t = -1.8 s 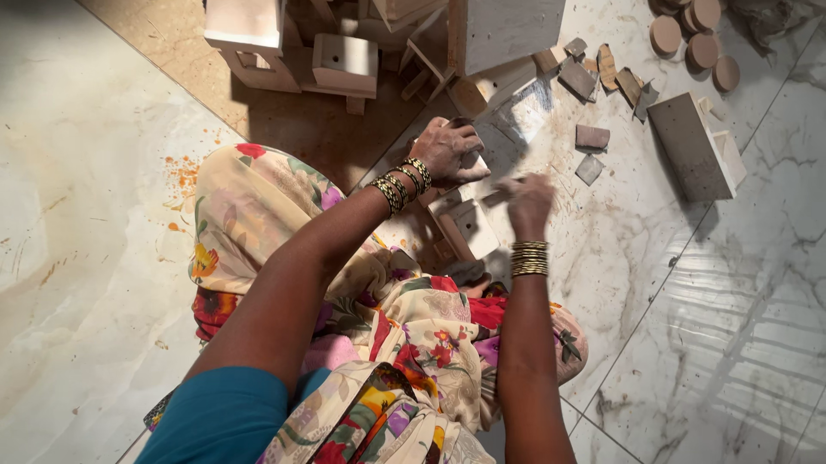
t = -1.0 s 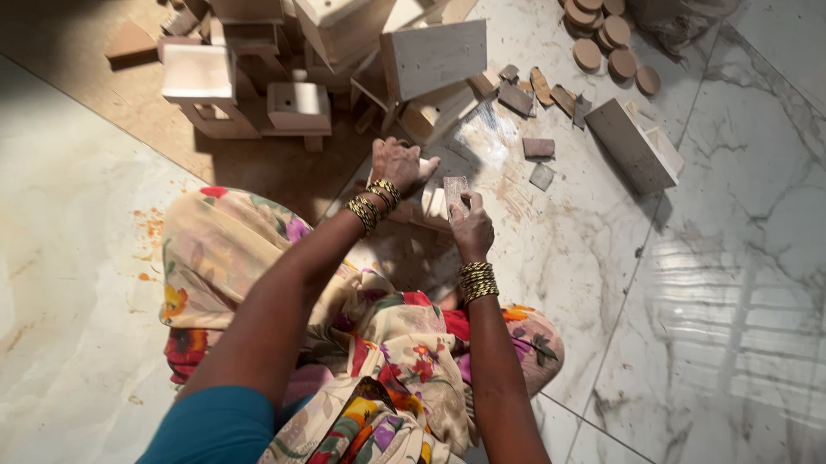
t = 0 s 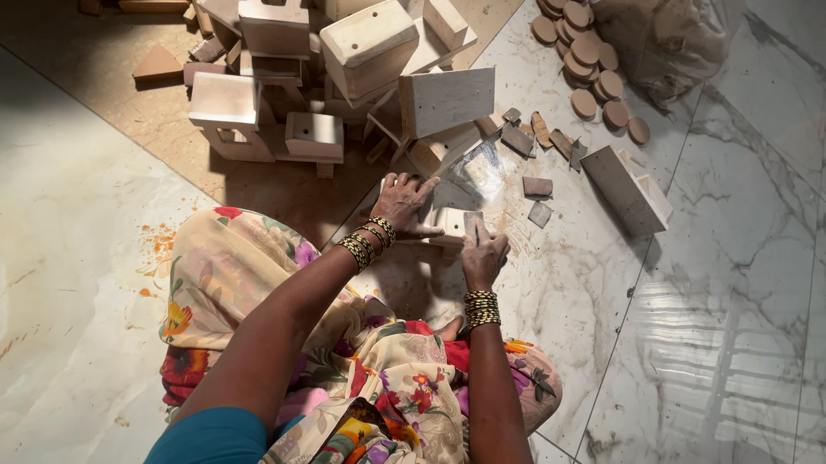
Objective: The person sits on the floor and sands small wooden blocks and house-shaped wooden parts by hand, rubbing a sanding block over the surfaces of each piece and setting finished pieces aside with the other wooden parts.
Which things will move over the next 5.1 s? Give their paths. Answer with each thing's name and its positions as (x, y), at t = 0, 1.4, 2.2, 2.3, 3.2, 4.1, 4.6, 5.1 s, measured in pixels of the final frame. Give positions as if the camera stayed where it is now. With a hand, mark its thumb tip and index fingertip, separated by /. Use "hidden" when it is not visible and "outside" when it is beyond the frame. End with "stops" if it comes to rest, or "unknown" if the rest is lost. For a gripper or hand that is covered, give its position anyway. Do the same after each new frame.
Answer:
sandpaper block: (474, 226) (460, 219) (463, 228) (445, 223) (475, 219) (448, 215) stops
right hand: (464, 239)/(480, 222) (459, 226)/(475, 217) (458, 243)/(471, 240) (439, 239)/(450, 238) (470, 234)/(481, 221) (450, 237)/(456, 231) (457, 239)/(451, 222) (447, 239)/(460, 226)

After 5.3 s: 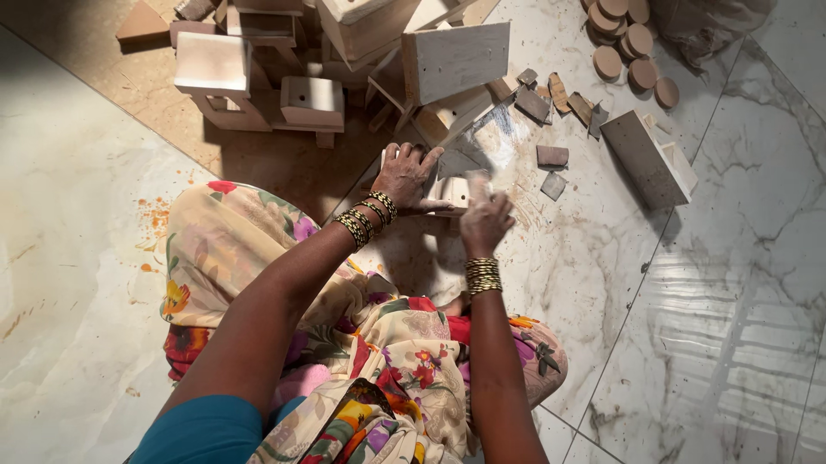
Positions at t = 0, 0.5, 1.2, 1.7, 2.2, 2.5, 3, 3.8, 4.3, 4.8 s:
wooden toy truck body: (438, 195) (439, 194) (438, 194) (438, 191) (437, 193) (422, 190) (414, 187) stops
sandpaper block: (479, 188) (464, 188) (489, 189) (476, 185) (472, 193) (470, 196) (411, 162) (413, 170) (404, 157) (416, 153)
left hand: (450, 210)/(437, 144) (450, 210)/(436, 144) (449, 210)/(437, 144) (449, 210)/(435, 142) (449, 208)/(436, 140) (432, 190)/(410, 119) (395, 214)/(378, 135) (390, 211)/(383, 148) stops
right hand: (472, 201)/(488, 198) (466, 205)/(475, 196) (487, 207)/(496, 180) (470, 202)/(484, 182) (466, 203)/(477, 186) (463, 203)/(475, 184) (407, 177)/(422, 170) (413, 192)/(416, 166) (402, 178)/(409, 157) (418, 175)/(434, 156)

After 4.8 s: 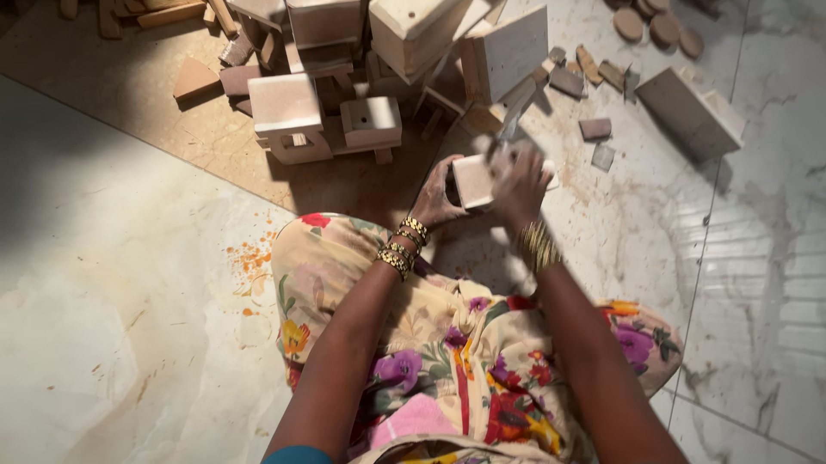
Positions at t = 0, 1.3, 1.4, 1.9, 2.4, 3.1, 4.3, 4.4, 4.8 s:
wooden toy truck body: (497, 180) (506, 183) (509, 181) (548, 175) (545, 177) (544, 194) (600, 203) (579, 195) (571, 186)
sandpaper block: (493, 152) (557, 170) (572, 194) (595, 196) (651, 204) (583, 192) (677, 192) (647, 193) (660, 196)
left hand: (478, 213)/(461, 153) (486, 209)/(449, 146) (489, 197)/(451, 143) (542, 171)/(506, 129) (549, 189)/(548, 137) (560, 174)/(541, 129) (603, 262)/(588, 227) (585, 242)/(569, 225) (520, 227)/(507, 199)
right hand: (498, 173)/(512, 152) (565, 181)/(582, 149) (586, 208)/(593, 187) (601, 205)/(608, 189) (665, 211)/(655, 207) (584, 198)/(584, 198) (678, 199)/(673, 191) (655, 196)/(650, 190) (665, 202)/(669, 197)

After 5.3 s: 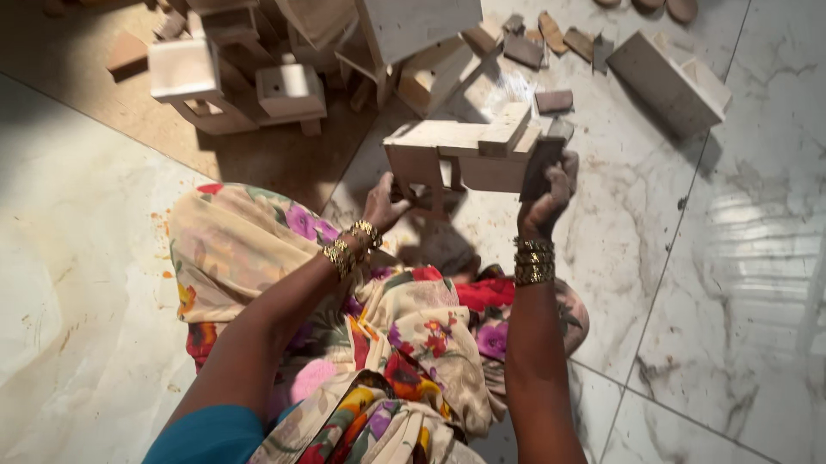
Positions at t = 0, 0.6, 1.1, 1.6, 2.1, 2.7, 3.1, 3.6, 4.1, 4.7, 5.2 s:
wooden toy truck body: (458, 157) (464, 151) (456, 160) (449, 166) (440, 163) (417, 146) (420, 146) (418, 153) (404, 165) (400, 150) (400, 154)
sandpaper block: (542, 165) (554, 159) (553, 166) (542, 157) (533, 162) (512, 164) (501, 169) (496, 166) (491, 162) (472, 164) (413, 165)
left hand: (415, 198)/(401, 174) (422, 181)/(404, 165) (406, 188)/(395, 172) (401, 168)/(390, 144) (409, 157)/(393, 158) (389, 134)/(371, 112) (429, 187)/(402, 122) (445, 176)/(424, 156) (389, 241)/(425, 157) (423, 153)/(426, 144) (398, 133)/(402, 135)
right hand: (547, 168)/(547, 157) (562, 166)/(564, 158) (556, 170)/(557, 164) (551, 162)/(553, 154) (541, 159)/(543, 156) (514, 162)/(515, 160) (504, 168)/(519, 158) (496, 165)/(513, 150) (490, 164)/(497, 154) (479, 155)/(475, 157) (413, 176)/(415, 144)

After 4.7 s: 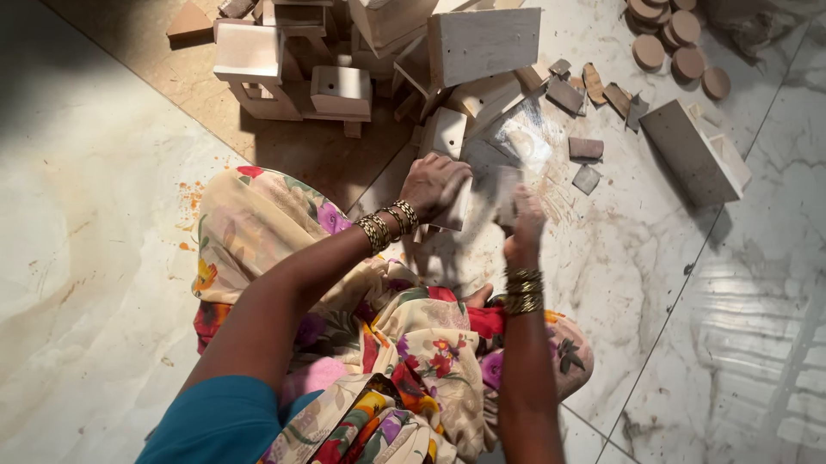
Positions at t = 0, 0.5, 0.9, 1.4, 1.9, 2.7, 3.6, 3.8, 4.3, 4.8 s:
wooden toy truck body: (443, 170) (440, 173) (432, 170) (430, 170) (428, 175) (444, 198) (451, 184) (452, 182) (457, 178) (458, 175)
sandpaper block: (507, 196) (455, 187) (453, 173) (454, 170) (443, 178) (394, 171) (433, 160) (441, 133) (447, 161) (443, 150)
left hand: (465, 177)/(468, 169) (444, 153)/(444, 155) (432, 155)/(446, 159) (429, 149)/(437, 158) (405, 151)/(406, 147) (391, 163)/(380, 151) (441, 162)/(430, 141) (446, 123)/(439, 122) (449, 169)/(444, 165) (443, 132)/(436, 137)
right hand: (517, 189)/(512, 190) (453, 197)/(461, 168) (443, 187)/(456, 158) (446, 178)/(461, 149) (446, 194)/(461, 166) (441, 222)/(468, 193) (444, 213)/(468, 184) (445, 213)/(469, 185) (446, 207)/(473, 181) (448, 205)/(473, 178)

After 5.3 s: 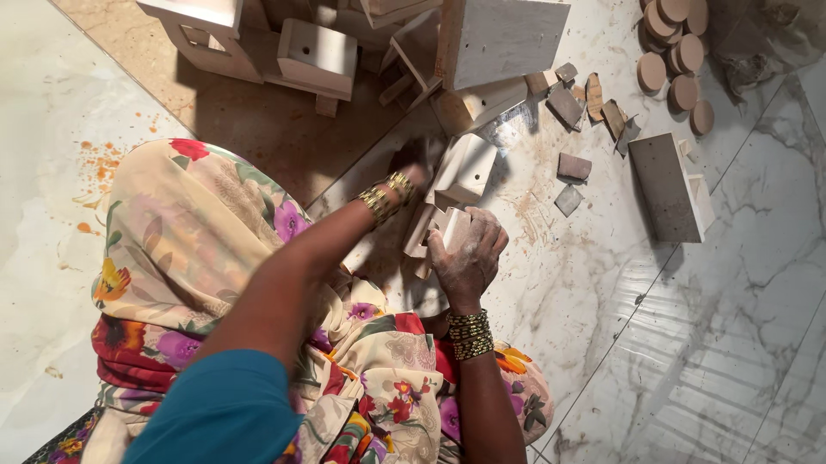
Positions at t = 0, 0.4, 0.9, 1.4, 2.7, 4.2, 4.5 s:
wooden toy truck body: (452, 202) (451, 198) (449, 200) (452, 201) (447, 212) (449, 217) (444, 223)
sandpaper block: (432, 155) (435, 141) (434, 146) (428, 161) (544, 247) (479, 213) (444, 236)
left hand: (431, 161)/(430, 148) (443, 140)/(429, 129) (442, 141)/(425, 133) (426, 169)/(414, 155) (444, 265)/(464, 211) (469, 219)/(461, 184) (467, 193)/(442, 192)
right hand: (434, 234)/(469, 210) (434, 230)/(467, 207) (432, 231)/(467, 208) (435, 230)/(471, 208) (548, 248)/(551, 242) (486, 213)/(521, 196) (442, 235)/(450, 231)

